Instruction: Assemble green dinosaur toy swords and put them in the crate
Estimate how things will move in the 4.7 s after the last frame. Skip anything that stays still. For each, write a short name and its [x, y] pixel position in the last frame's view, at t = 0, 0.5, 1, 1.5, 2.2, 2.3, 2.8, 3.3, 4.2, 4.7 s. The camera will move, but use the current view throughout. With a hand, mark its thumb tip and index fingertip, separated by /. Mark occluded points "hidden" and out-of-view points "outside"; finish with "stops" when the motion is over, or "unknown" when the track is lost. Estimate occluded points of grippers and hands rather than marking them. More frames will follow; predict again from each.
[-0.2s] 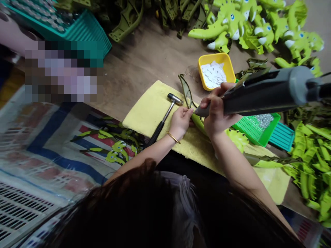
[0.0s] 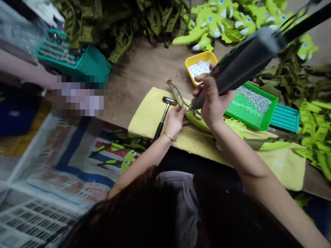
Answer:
gray electric screwdriver: [235, 68] outside [325, 71] [307, 60] [307, 60] [307, 60] [307, 60] [307, 60] [307, 60] hidden
assembled green dinosaur toy: [232, 129] [252, 141] [240, 144] [114, 117] [123, 111] [126, 110] [143, 82] [146, 83] [131, 140] [144, 154]
small black-handled hammer: [163, 120] [163, 120] [163, 120] [163, 120] [163, 120] [163, 120] [163, 120] [163, 120] [191, 117] [196, 138]
left hand: [187, 108]/[185, 108] [223, 136]/[233, 121] [215, 141]/[222, 124] [110, 138]/[101, 131] [129, 127]/[129, 129] [130, 126]/[130, 129] [140, 106]/[145, 117] [142, 101]/[153, 115] [128, 148]/[124, 144] [134, 160]/[124, 154]
right hand: [214, 77]/[209, 72] [326, 80]/[318, 75] unknown

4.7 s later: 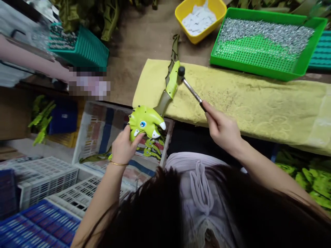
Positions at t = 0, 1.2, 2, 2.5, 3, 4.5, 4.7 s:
assembled green dinosaur toy: [146, 123] [142, 126] [93, 141] [130, 145] [137, 149] hidden hidden
small black-handled hammer: [199, 101] [167, 94] [181, 68] [182, 89] [179, 84] [150, 73] [150, 73]
green dinosaur shell half, hollow side showing: hidden hidden hidden hidden hidden outside [270, 109]
left hand: [142, 133]/[133, 129] [148, 134]/[141, 130] [114, 145]/[102, 150] [138, 145]/[136, 146] [118, 141]/[114, 142] outside/[329, 126] [306, 84]/[299, 90]
right hand: [207, 114]/[201, 100] [179, 125]/[164, 112] [187, 108]/[183, 84] [180, 102]/[183, 91] [173, 98]/[177, 87] [287, 166]/[277, 154] outside

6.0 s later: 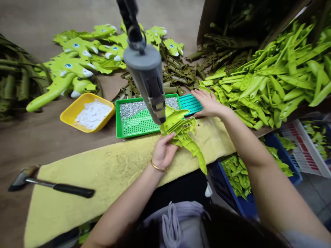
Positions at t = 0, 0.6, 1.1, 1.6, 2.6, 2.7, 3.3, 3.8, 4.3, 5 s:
green dinosaur shell half, hollow side showing: [184, 134] [174, 147] [167, 150] [167, 151] [167, 151] [166, 150] [166, 151] [167, 153] [166, 153] [175, 140]
empty teal slotted tray: [190, 104] [198, 116] [201, 119] [204, 126] hidden hidden hidden hidden hidden hidden
teal tray of button batteries: hidden [191, 100] [190, 102] [193, 103] [204, 123] [204, 125] [200, 111] [188, 102] [188, 105] [193, 106]
left hand: [174, 133]/[174, 122] [164, 144]/[169, 135] [157, 148]/[161, 138] [157, 148]/[160, 137] [158, 150]/[160, 137] [158, 150]/[160, 138] [158, 149]/[160, 138] [157, 149]/[159, 138] [157, 149]/[159, 139] [168, 146]/[165, 132]
right hand: [195, 113]/[192, 91] [203, 126]/[192, 102] [197, 109]/[184, 90] [196, 116]/[198, 115] [209, 134]/[197, 110] [210, 136]/[198, 114] [204, 124]/[194, 101] [195, 113]/[185, 92] [196, 112]/[189, 94] [190, 123]/[190, 123]

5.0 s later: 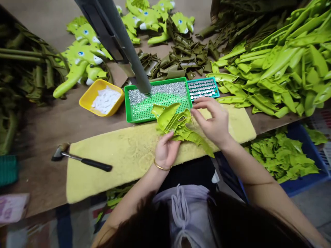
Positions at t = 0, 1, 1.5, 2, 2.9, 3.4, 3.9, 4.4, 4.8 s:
green dinosaur shell half, hollow side showing: [181, 127] [174, 129] [169, 140] [169, 140] [169, 140] [170, 139] [173, 132] stops
curved olive plastic blade: hidden hidden hidden hidden [20, 117] [81, 132] [133, 145] stops
curved olive plastic blade: hidden hidden hidden hidden [42, 105] [64, 127] stops
left hand: [173, 132]/[172, 119] [172, 135]/[170, 121] [175, 136]/[171, 124] [44, 81]/[36, 83] [69, 127]/[57, 122] unknown
right hand: [197, 108]/[197, 108] [186, 120]/[187, 110] [179, 143]/[177, 140] [176, 139]/[180, 134] [180, 140]/[182, 136] [183, 135]/[183, 132] [184, 139]/[183, 136] [173, 135]/[170, 130] [173, 136]/[171, 130]

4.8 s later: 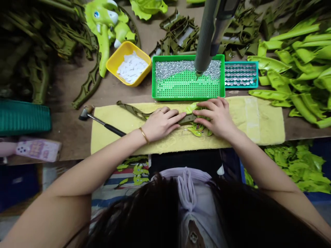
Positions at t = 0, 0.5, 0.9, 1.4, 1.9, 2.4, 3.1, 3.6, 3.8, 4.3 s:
green dinosaur shell half, hollow side showing: [192, 117] [191, 115] [190, 117] [204, 120] [202, 117] [198, 117] [198, 116] [198, 115] [199, 115] [201, 119]
curved olive plastic blade: [153, 117] [156, 115] [156, 119] [162, 120] [159, 119] [156, 123] stops
left hand: [179, 125]/[184, 113] [146, 118]/[140, 114] [143, 115]/[139, 120] [206, 126]/[206, 126] [195, 120]/[195, 118] [195, 132]/[194, 122] [194, 132]/[196, 125] [195, 132]/[194, 126] [194, 133]/[196, 127] [200, 128]/[195, 130]
right hand: [194, 120]/[193, 113] [196, 120]/[194, 113] [194, 122]/[192, 115] [211, 134]/[224, 116] [200, 125]/[197, 121] [198, 129]/[198, 128] [198, 127]/[199, 128] [198, 128]/[199, 129] [198, 128]/[200, 129] [206, 129]/[208, 126]

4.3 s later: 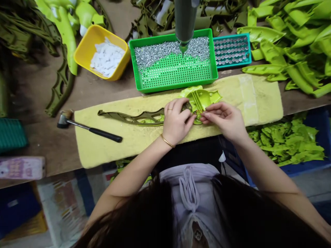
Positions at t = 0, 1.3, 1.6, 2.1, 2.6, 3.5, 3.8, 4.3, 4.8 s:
green dinosaur shell half, hollow side showing: [195, 105] [195, 102] [192, 102] [187, 105] [192, 107] hidden hidden hidden hidden
curved olive plastic blade: [145, 118] [142, 114] [138, 112] [135, 110] [139, 109] [137, 114] [137, 114] [126, 112] [103, 123]
green dinosaur shell half with blue eye: outside outside outside outside outside [192, 102] [191, 104] [192, 107] [189, 106]
left hand: [196, 116]/[191, 119] [194, 113]/[189, 116] [188, 117]/[190, 116] [176, 114]/[184, 113] [178, 116]/[185, 116] [162, 131]/[162, 128] [155, 131]/[157, 130] [147, 109]/[145, 113] [156, 126]/[148, 113]
right hand: [203, 115]/[204, 112] [198, 119]/[199, 120] [205, 105]/[209, 105] unknown

